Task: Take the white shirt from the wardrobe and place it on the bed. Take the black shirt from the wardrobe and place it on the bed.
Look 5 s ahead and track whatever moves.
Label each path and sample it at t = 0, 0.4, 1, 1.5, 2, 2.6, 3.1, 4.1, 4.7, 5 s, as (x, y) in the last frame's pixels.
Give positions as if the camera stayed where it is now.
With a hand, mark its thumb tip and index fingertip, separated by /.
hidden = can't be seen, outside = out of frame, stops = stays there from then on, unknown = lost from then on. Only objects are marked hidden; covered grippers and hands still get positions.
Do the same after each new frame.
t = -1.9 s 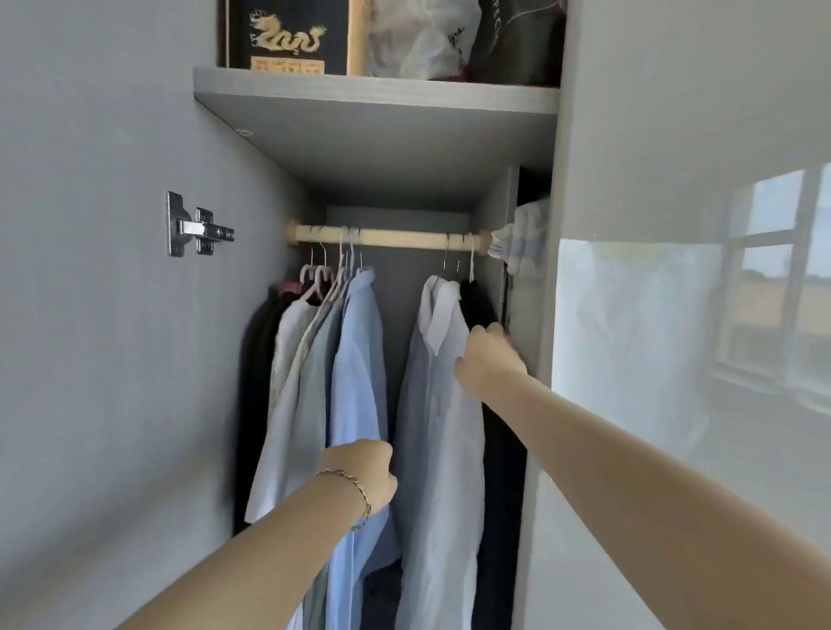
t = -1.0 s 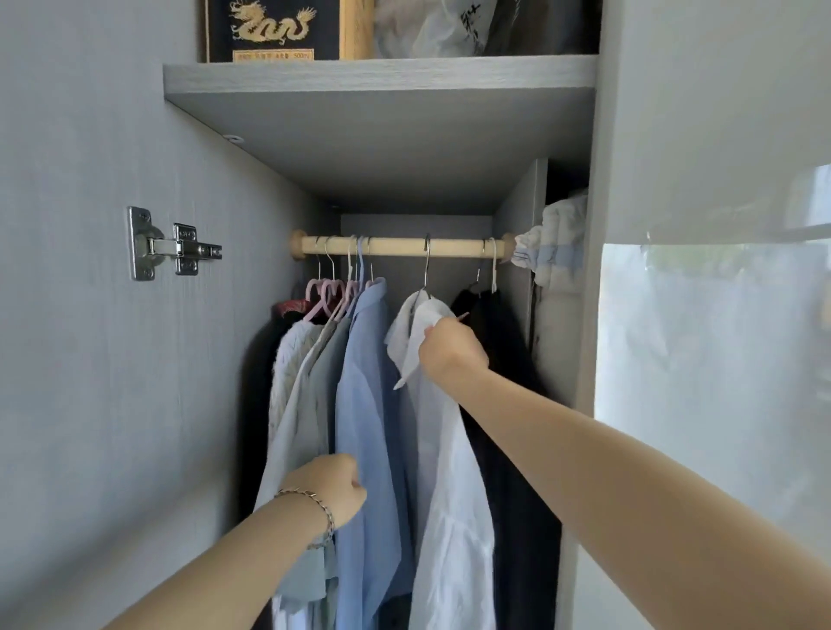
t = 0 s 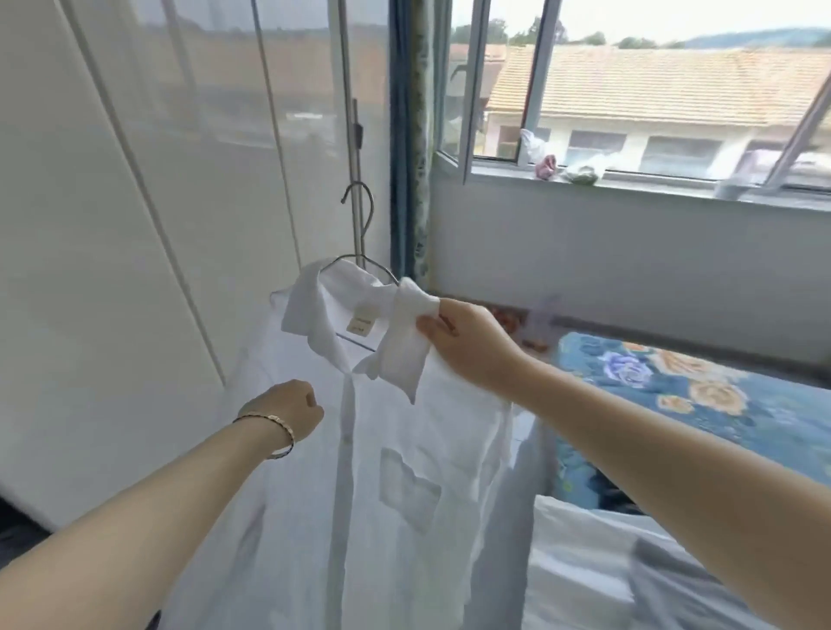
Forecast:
white collared shirt on hanger: (370, 455) (725, 511) outside outside stops
black shirt with V logo: outside outside outside outside outside outside outside outside outside (198, 463)
left hand: (310, 405)/(310, 414) (564, 454)/(567, 464) (714, 548)/(721, 563) (698, 539)/(704, 550) (528, 458)/(527, 461) outside outside outside outside (135, 425)/(148, 430)
right hand: (421, 314)/(423, 335) (805, 431)/(813, 462) outside outside (606, 460)/(601, 473) (11, 349)/(25, 362) outside outside outside (231, 289)/(273, 317)

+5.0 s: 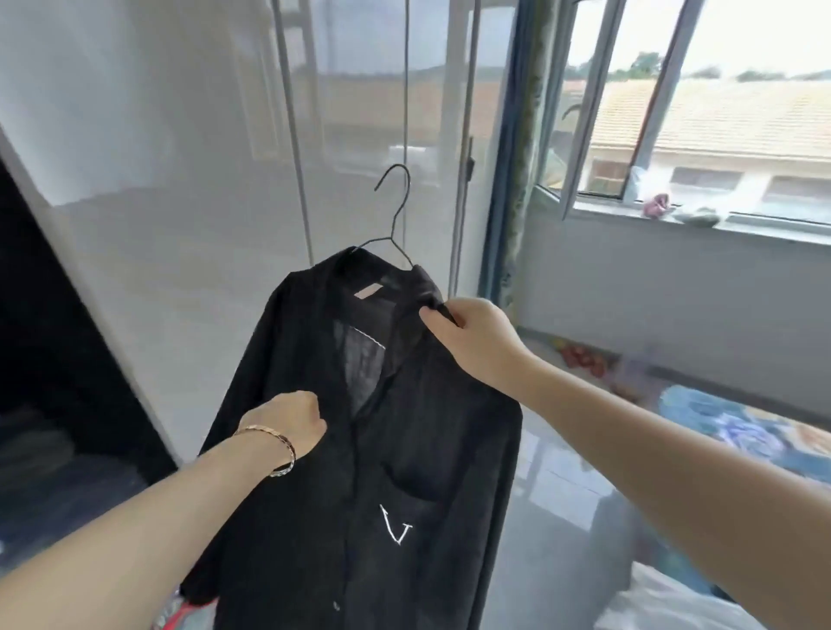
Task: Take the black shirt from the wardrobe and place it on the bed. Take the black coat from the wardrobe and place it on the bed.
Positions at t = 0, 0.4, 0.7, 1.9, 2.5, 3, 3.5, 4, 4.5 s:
black shirt with V logo: (370, 455) (668, 561) outside outside stops
black coat on white hanger: (58, 325) (58, 325) (58, 325) (58, 325) (58, 325) (58, 325) outside outside outside
left hand: (308, 411)/(312, 417) (598, 486)/(596, 498) (783, 562)/(784, 573) (823, 610)/(820, 615) (392, 418)/(389, 419) outside outside outside outside
right hand: (422, 306)/(462, 334) outside outside outside (467, 402)/(460, 409) (37, 280)/(50, 292) outside outside outside

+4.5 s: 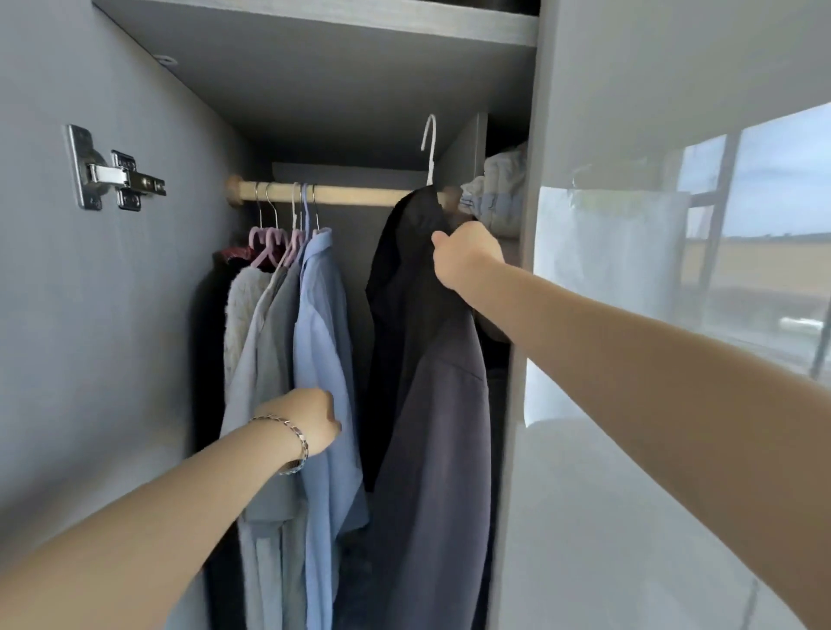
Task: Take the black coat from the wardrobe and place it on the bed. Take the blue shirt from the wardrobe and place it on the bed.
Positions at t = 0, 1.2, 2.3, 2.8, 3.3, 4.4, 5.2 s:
light blue shirt on pink hanger: (325, 370) (325, 370) (325, 370) (325, 370) (325, 370) (325, 370) (336, 400)

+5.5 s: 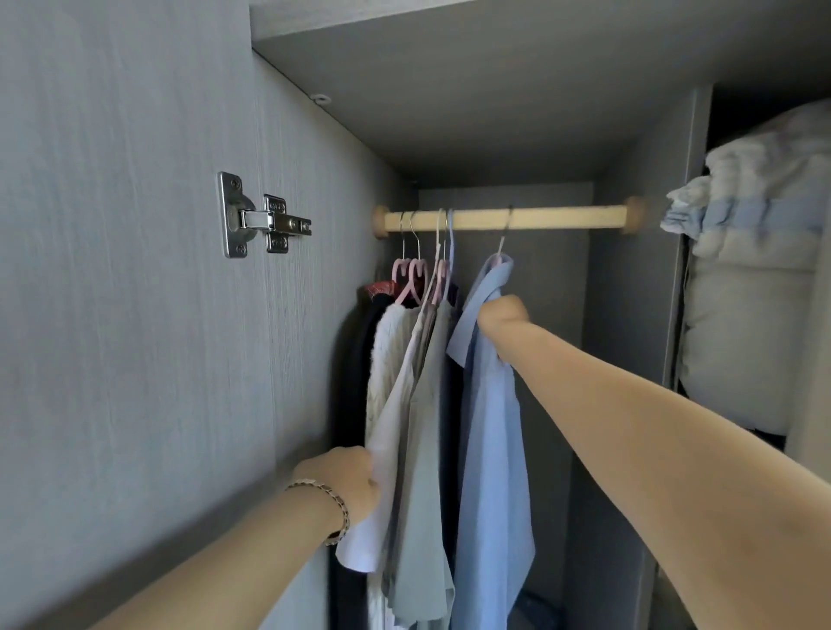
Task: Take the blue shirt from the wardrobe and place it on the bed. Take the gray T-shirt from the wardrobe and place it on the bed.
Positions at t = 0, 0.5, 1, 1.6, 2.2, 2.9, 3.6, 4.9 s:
light blue shirt on pink hanger: (493, 455) (578, 536) hidden hidden hidden hidden hidden hidden
gray T-shirt with tag: (423, 468) (423, 468) (423, 468) (423, 468) (423, 468) (423, 468) (423, 468) (454, 473)
left hand: (371, 469)/(368, 479) (442, 512)/(432, 532) outside unknown
right hand: (489, 306)/(487, 311) (579, 348)/(592, 383) unknown

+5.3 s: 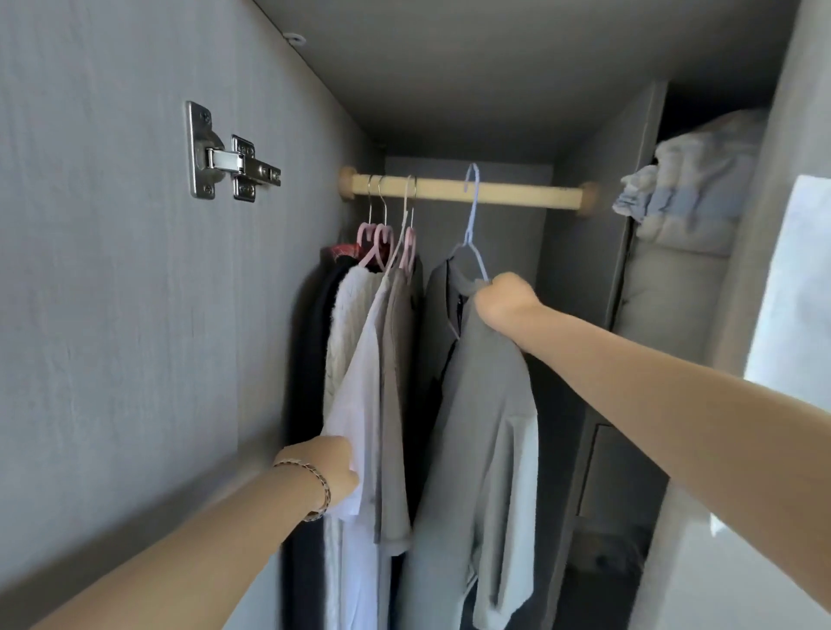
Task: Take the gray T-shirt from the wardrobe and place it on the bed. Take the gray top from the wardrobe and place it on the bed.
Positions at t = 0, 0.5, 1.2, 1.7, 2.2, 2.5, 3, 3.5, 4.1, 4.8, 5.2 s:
gray T-shirt with tag: (474, 448) outside hidden hidden hidden hidden hidden hidden hidden hidden hidden
gray top on pink hanger: (396, 403) (396, 403) (396, 403) (396, 403) (396, 403) (396, 403) (396, 403) (396, 403) (396, 403) (411, 408) (478, 425)
left hand: (339, 467)/(335, 480) outside unknown
right hand: (483, 287)/(477, 299) outside unknown

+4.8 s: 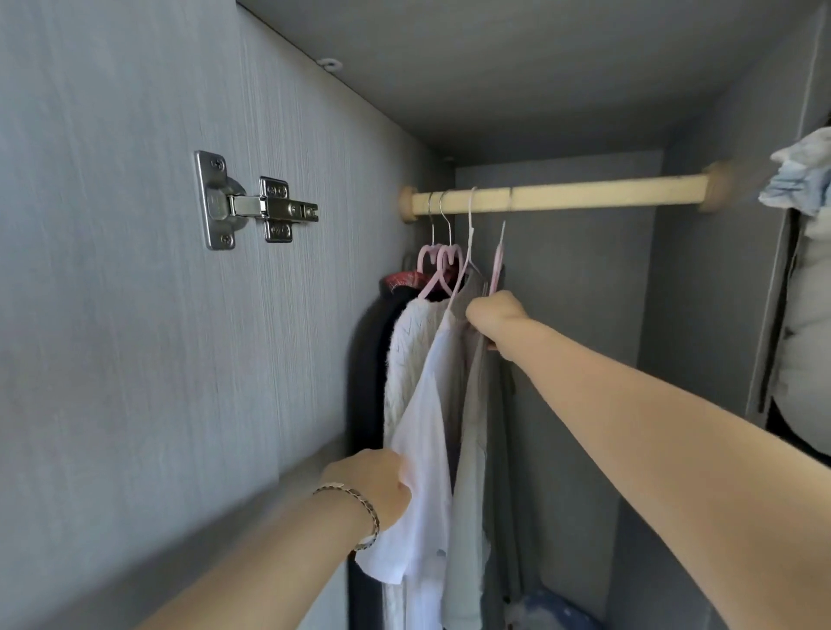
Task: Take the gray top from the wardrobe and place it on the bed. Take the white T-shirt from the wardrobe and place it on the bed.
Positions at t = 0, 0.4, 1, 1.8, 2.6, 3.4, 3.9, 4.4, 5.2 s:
gray top on pink hanger: (483, 455) (566, 490) hidden hidden hidden hidden hidden hidden hidden
white T-shirt on white hanger: (425, 448) (425, 448) (425, 448) (425, 448) (425, 448) (425, 448) (425, 448) (425, 448) (453, 462)
left hand: (395, 470)/(399, 473) (475, 520)/(467, 529) outside unknown
right hand: (474, 311)/(477, 304) (600, 332)/(601, 334) unknown

